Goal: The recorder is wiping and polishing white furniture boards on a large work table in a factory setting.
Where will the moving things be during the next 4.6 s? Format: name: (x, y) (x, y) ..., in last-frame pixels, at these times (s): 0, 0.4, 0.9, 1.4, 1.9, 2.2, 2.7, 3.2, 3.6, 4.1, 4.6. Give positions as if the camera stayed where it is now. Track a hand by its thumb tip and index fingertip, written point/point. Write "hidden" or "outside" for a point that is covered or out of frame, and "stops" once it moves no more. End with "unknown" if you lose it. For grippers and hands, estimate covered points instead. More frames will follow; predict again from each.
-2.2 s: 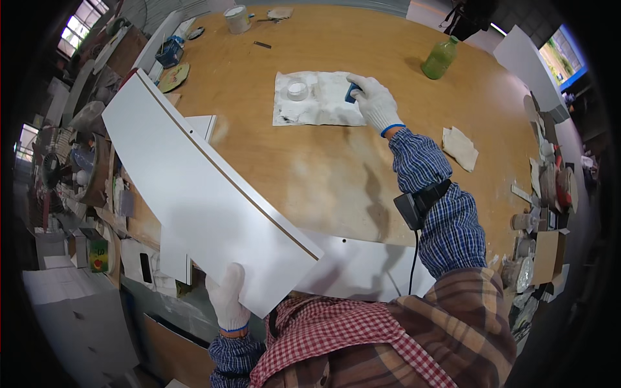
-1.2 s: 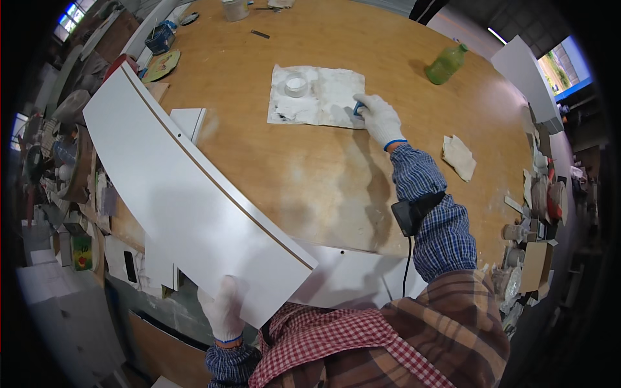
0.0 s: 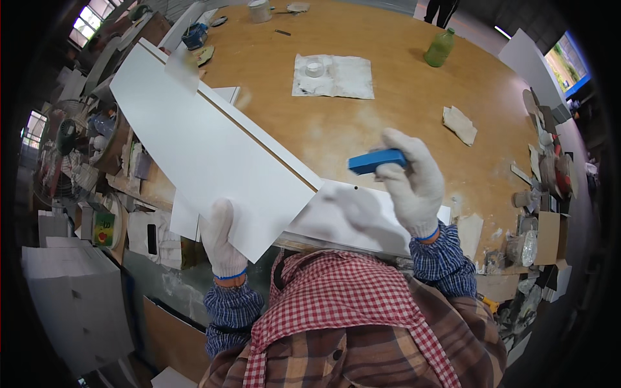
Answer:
white grooved board: (209, 155) (175, 166) (199, 164) (209, 162) (207, 156) stops
blue block: (376, 162) (428, 181) (404, 205) (377, 209) (367, 211) (339, 200) (440, 275) (463, 258) (470, 227) (450, 161) (351, 58)
left hand: (221, 207)/(216, 187) (180, 225)/(185, 212) (183, 211)/(193, 206) (192, 207)/(195, 216) (187, 205)/(181, 210) (210, 195)/(208, 190) (243, 188)/(245, 183) (299, 209)/(296, 189) (314, 203)/(309, 177) (325, 201)/(319, 188) (346, 204)/(339, 192)
right hand: (375, 174)/(381, 139) (434, 186)/(440, 166) (411, 208)/(421, 191) (382, 213)/(395, 197) (370, 215)/(390, 197) (342, 205)/(357, 192) (435, 284)/(448, 278) (465, 264)/(468, 251) (474, 234)/(476, 221) (462, 165)/(460, 152) (354, 58)/(354, 48)

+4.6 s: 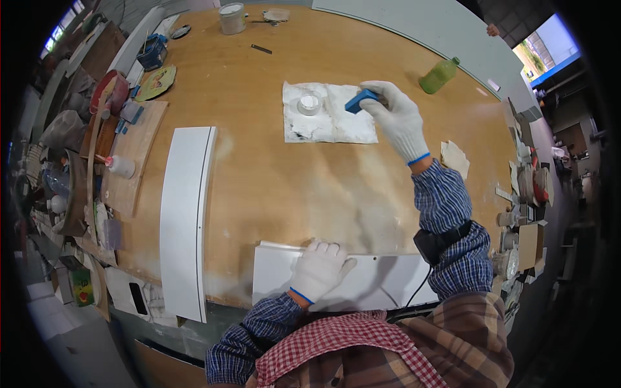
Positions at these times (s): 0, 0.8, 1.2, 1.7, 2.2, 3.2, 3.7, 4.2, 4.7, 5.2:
blue block: (360, 101) (316, 98) (317, 97) (315, 100) (338, 93) (377, 131) (377, 129) (373, 132) (372, 127) (372, 127)
left hand: (351, 263)/(342, 250) (354, 272)/(348, 254) (355, 270)/(348, 254) (355, 269)/(347, 253) (355, 270)/(349, 253) (354, 270)/(345, 253) (354, 269)/(346, 252) (352, 272)/(344, 256) (338, 261)/(333, 251) (230, 256)/(221, 249)
right hand: (366, 103)/(364, 87) (319, 100)/(318, 92) (321, 99)/(321, 92) (318, 101)/(318, 91) (348, 90)/(347, 88) (377, 134)/(379, 124) (378, 133)/(380, 125) (375, 139)/(382, 122) (467, 200)/(473, 187) (440, 290)/(441, 283)

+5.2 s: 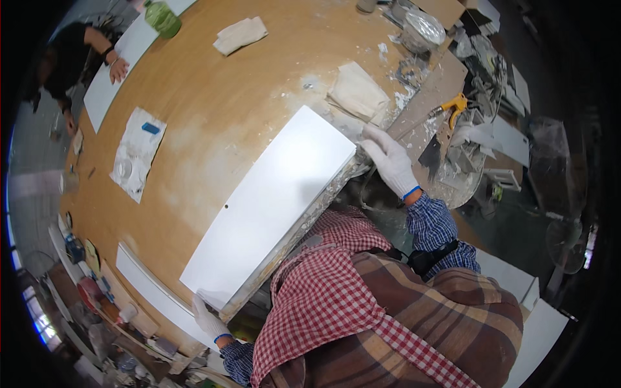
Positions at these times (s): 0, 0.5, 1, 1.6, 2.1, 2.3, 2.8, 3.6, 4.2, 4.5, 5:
folded cream wiping cloth: (358, 92) (358, 92) (346, 87) (336, 105) (281, 147) (292, 137) (286, 144) (241, 227) (235, 238) (265, 175) (276, 163)
left hand: (194, 298)/(194, 295) (182, 297)/(193, 293) (183, 300)/(195, 298) (189, 280)/(171, 278) (214, 254)/(197, 244) (218, 252)/(202, 244) (219, 242)/(201, 236) stops
right hand: (365, 143)/(367, 131) (329, 164)/(331, 140) (343, 105)/(350, 82) (326, 109)/(323, 97) (263, 169)/(264, 148) (273, 153)/(274, 137) (237, 220)/(234, 202) (215, 260)/(208, 235) (213, 246)/(209, 222) (219, 237)/(217, 212) (236, 211)/(239, 189)

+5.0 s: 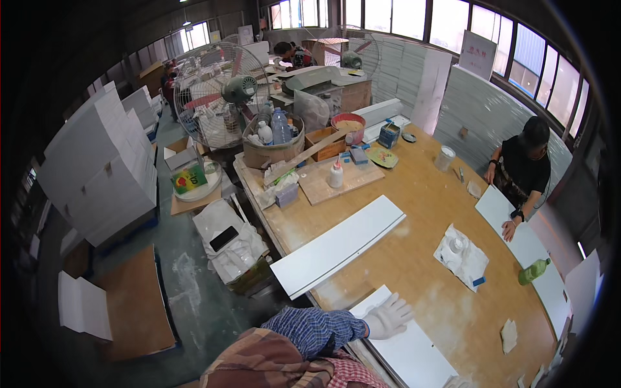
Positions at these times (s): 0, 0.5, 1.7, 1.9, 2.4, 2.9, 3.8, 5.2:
folded cream wiping cloth: (458, 383) (450, 376) (416, 358) (453, 385) (382, 303) (415, 340) (409, 323) (453, 384)
left hand: (404, 328)/(410, 316) (403, 328)/(409, 316) (391, 318)/(398, 302) (362, 305)/(361, 289) (356, 333)/(359, 322) (350, 333)/(363, 298) (354, 333)/(365, 297) (343, 299)/(354, 285)
right hand: (442, 362)/(449, 362) (454, 372)/(459, 373) (393, 354)/(407, 341) (413, 353)/(430, 343) (373, 307)/(385, 298) (405, 340)/(416, 334) (402, 323)/(414, 315) (439, 377)/(451, 371)

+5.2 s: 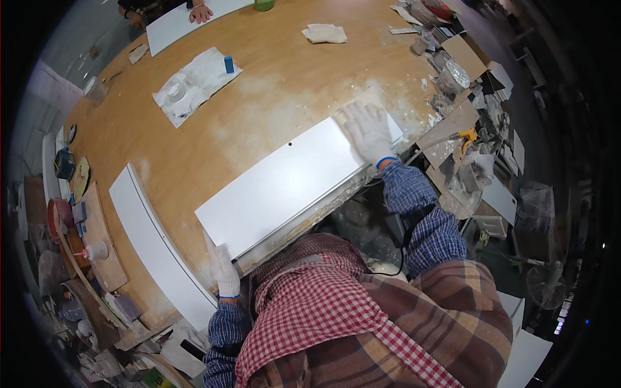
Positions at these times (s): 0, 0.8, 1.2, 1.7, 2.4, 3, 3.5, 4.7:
folded cream wiping cloth: (359, 114) (221, 240) (240, 197) (233, 208) (224, 217) (231, 220) (225, 206) (376, 105)
left hand: (222, 249)/(207, 233) (257, 241)/(256, 231) (261, 231)/(220, 211) (265, 231)/(224, 208) (264, 228)/(229, 210) (268, 226)/(233, 205) (257, 232)/(228, 215) (228, 246)/(212, 233)
right hand: (342, 130)/(339, 114) (233, 257)/(224, 250) (242, 218)/(228, 194) (238, 226)/(225, 207) (230, 224)/(216, 214) (241, 225)/(223, 218) (218, 218)/(213, 212) (362, 110)/(365, 98)

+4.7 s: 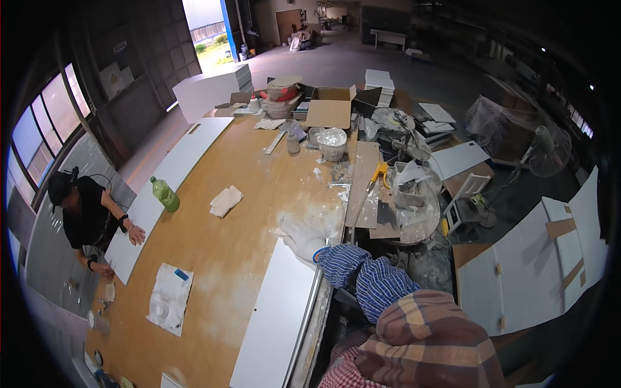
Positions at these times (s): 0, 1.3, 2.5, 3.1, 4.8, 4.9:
white board with a small hole: (275, 320) (275, 320) (277, 310) (274, 304) stops
folded cream wiping cloth: (291, 231) (280, 305) (265, 352) (312, 230) (273, 291) (277, 275)
left hand: outside outside (247, 370)/(223, 365) (255, 362)/(235, 357) (255, 351)/(238, 342) (256, 351)/(239, 342)
right hand: (285, 243)/(281, 232) (288, 316)/(274, 313) (270, 371)/(258, 369) (309, 236)/(301, 225) (273, 312)/(262, 312) (276, 293)/(266, 292)

